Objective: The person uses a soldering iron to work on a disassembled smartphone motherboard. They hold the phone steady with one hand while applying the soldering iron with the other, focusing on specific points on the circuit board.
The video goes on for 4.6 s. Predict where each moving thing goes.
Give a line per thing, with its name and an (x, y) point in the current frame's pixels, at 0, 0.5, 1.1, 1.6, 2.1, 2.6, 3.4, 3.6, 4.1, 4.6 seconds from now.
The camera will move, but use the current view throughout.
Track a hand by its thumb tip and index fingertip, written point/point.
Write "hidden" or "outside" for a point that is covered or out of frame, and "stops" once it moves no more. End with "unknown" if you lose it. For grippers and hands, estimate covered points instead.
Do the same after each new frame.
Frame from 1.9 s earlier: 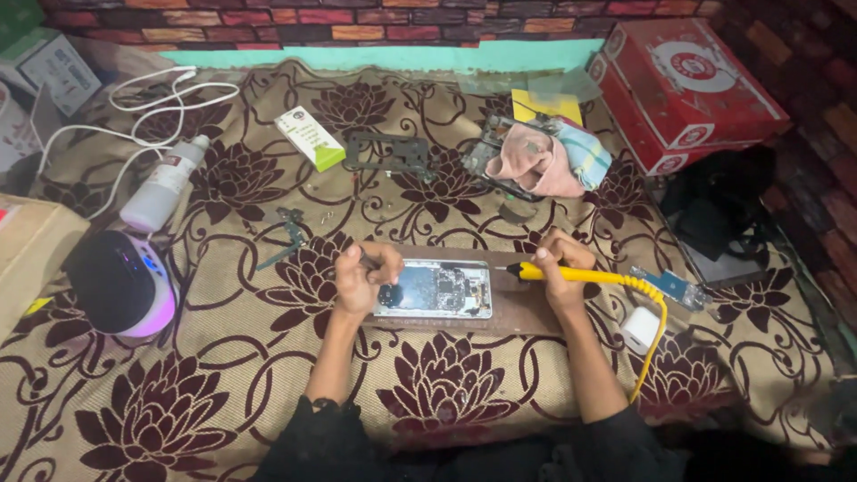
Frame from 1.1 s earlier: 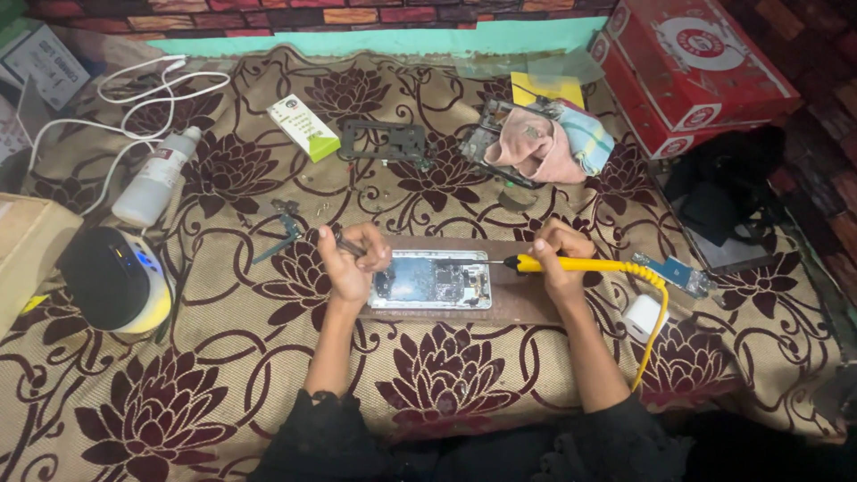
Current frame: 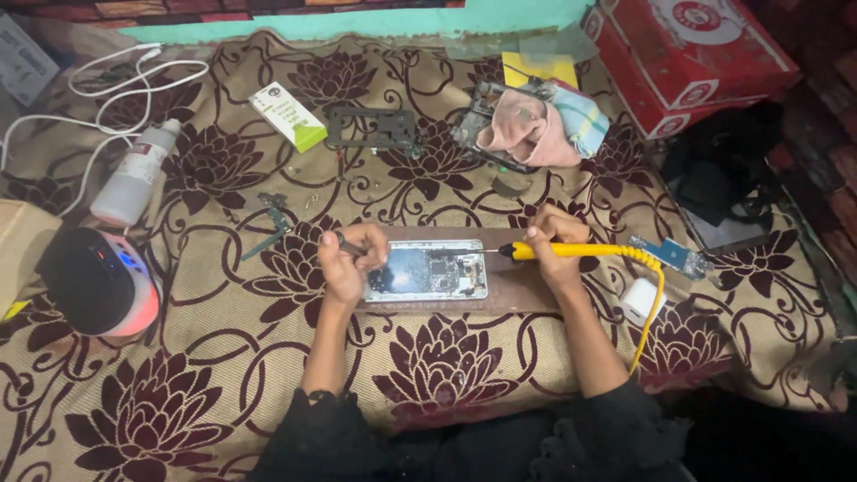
left hand: (328, 234)/(375, 262) (335, 240)/(379, 268) (328, 240)/(376, 268) (331, 238)/(377, 266) (330, 238)/(377, 266) (333, 238)/(381, 266) (335, 237)/(382, 264) (346, 241)/(388, 267) (338, 242)/(387, 262) (345, 247)/(388, 265)

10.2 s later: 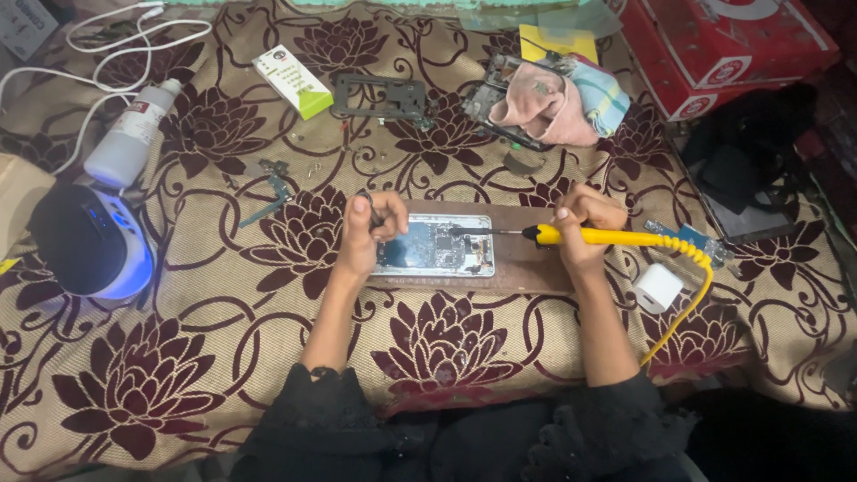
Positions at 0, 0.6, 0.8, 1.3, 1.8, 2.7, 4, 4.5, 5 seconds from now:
small dark metal screwdriver: (371, 210) (371, 212) (372, 212) (371, 210) (382, 193) (381, 193) (377, 212) stops
left hand: (359, 206)/(399, 233) (361, 205)/(400, 233) (360, 205)/(400, 233) (355, 206)/(401, 228) (381, 197)/(409, 196) (376, 195)/(406, 203) (364, 209)/(398, 243) stops
right hand: (561, 208)/(580, 227) (559, 212)/(579, 232) (556, 218)/(578, 235) (558, 216)/(579, 232) (551, 218)/(574, 233) (557, 215)/(578, 233) (560, 211)/(577, 230) (553, 215)/(575, 230) (553, 223)/(576, 235)

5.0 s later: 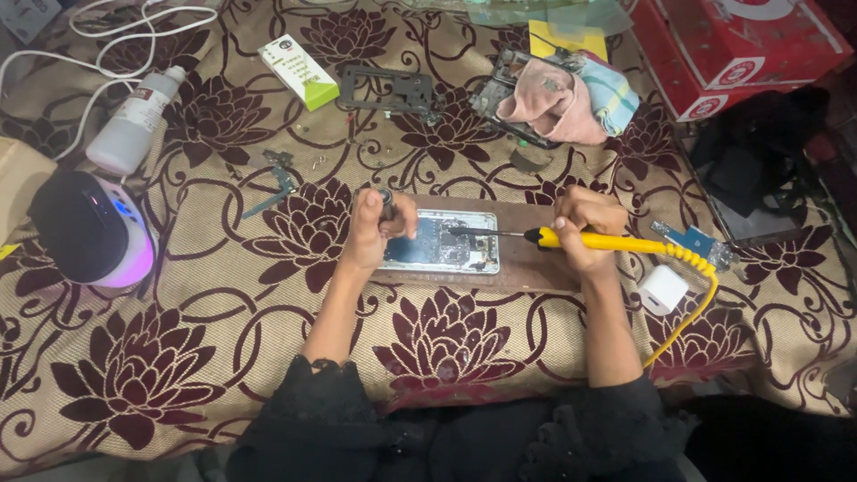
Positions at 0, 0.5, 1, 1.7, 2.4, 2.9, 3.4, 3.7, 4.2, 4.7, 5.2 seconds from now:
yellow soldering iron: (577, 240) (582, 236) (589, 236) (591, 236) (593, 236) stops
right hand: (561, 220)/(584, 232) (568, 215)/(585, 231) (577, 213)/(593, 231) (579, 213)/(599, 229) (580, 213)/(598, 229) stops

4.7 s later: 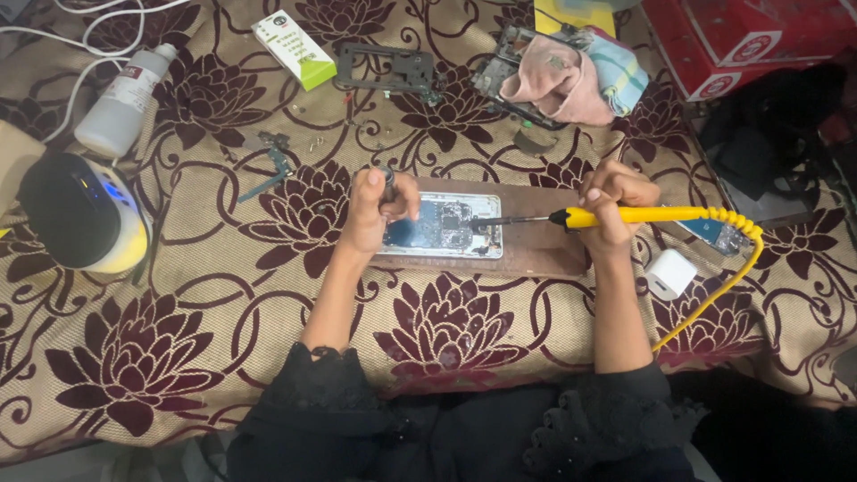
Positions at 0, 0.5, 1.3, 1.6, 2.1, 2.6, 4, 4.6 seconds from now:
right hand: (597, 193)/(610, 210) (594, 195)/(612, 212) (600, 190)/(611, 209) (593, 193)/(610, 211) (592, 195)/(608, 212) (586, 198)/(604, 214) stops

